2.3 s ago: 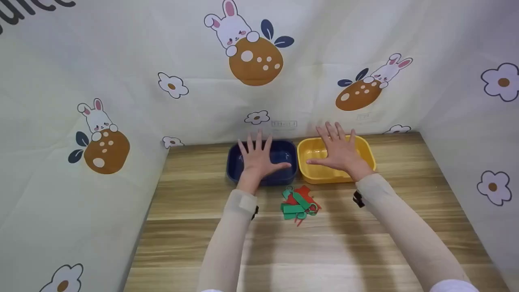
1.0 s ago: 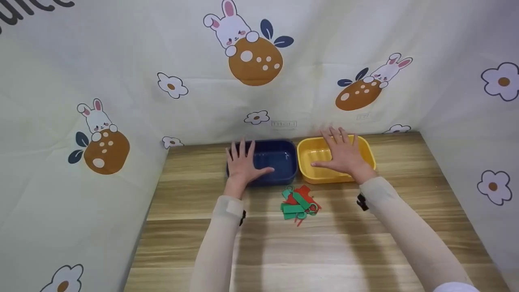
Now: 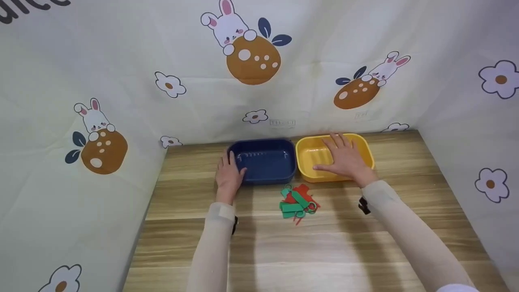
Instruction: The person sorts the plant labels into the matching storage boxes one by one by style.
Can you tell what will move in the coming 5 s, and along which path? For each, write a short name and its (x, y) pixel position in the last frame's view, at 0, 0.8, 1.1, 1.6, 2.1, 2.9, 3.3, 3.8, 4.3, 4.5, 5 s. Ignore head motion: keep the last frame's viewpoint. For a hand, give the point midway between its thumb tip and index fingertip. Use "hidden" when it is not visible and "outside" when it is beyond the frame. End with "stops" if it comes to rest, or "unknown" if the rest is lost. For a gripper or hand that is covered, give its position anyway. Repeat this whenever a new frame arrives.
right hand: (315, 155) (313, 160) (311, 163) (307, 168) (302, 175) (298, 182) (299, 183) (300, 186) (297, 191) (296, 193) (294, 198)

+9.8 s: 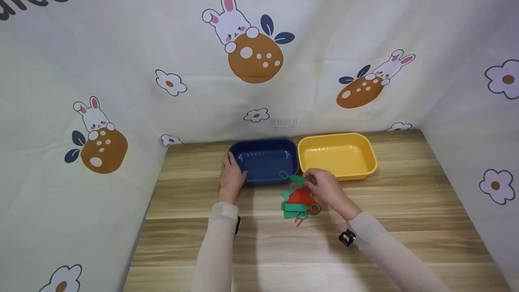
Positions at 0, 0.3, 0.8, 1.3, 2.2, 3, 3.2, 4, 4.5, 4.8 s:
green plant label with ring: (296, 179) (294, 173) (290, 167) (288, 163) (281, 157) (280, 163) (280, 164) (277, 170) stops
right hand: (301, 184) (298, 177) (294, 171) (291, 167) (284, 161) (282, 164) stops

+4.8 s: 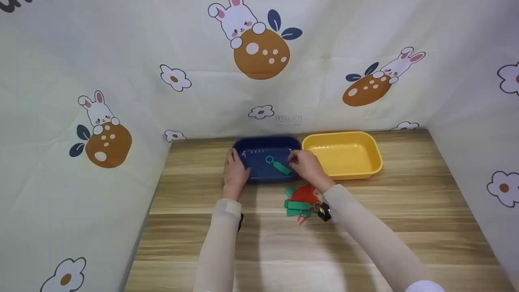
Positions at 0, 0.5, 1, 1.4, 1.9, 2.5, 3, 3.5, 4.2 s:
right hand: (286, 165) (288, 166) (290, 170) (292, 173) (294, 179) (298, 187) (300, 192) (299, 201) (297, 207)

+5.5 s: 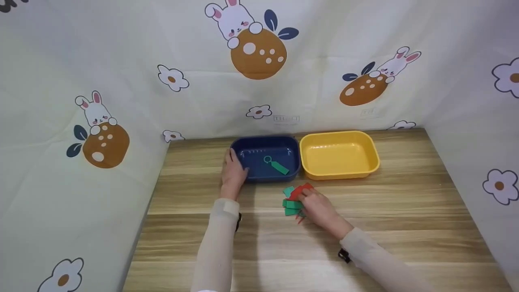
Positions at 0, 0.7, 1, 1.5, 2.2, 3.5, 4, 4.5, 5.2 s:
green plant label with ring: (295, 204) (295, 204) (294, 203) (296, 196) (297, 192) (297, 182) (296, 177) (295, 173) (294, 166)
right hand: (299, 205) (299, 207) (299, 206) (298, 200) (298, 195) (299, 187) (297, 183) (297, 178) (293, 169)

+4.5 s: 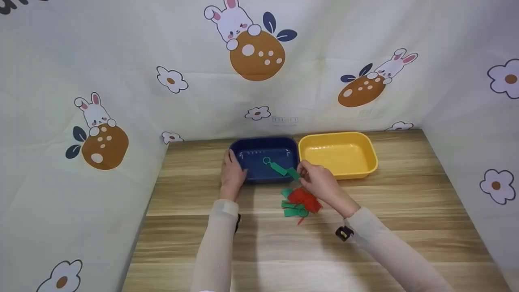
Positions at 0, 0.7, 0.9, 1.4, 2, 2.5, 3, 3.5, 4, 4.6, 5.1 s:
green plant label with ring: (294, 174) (293, 167) (292, 163) (287, 157) (286, 158) (285, 164) (285, 166) (284, 166) (273, 166) stops
right hand: (296, 179) (292, 169) (290, 165) (284, 159) (281, 160) (280, 167) (280, 170) stops

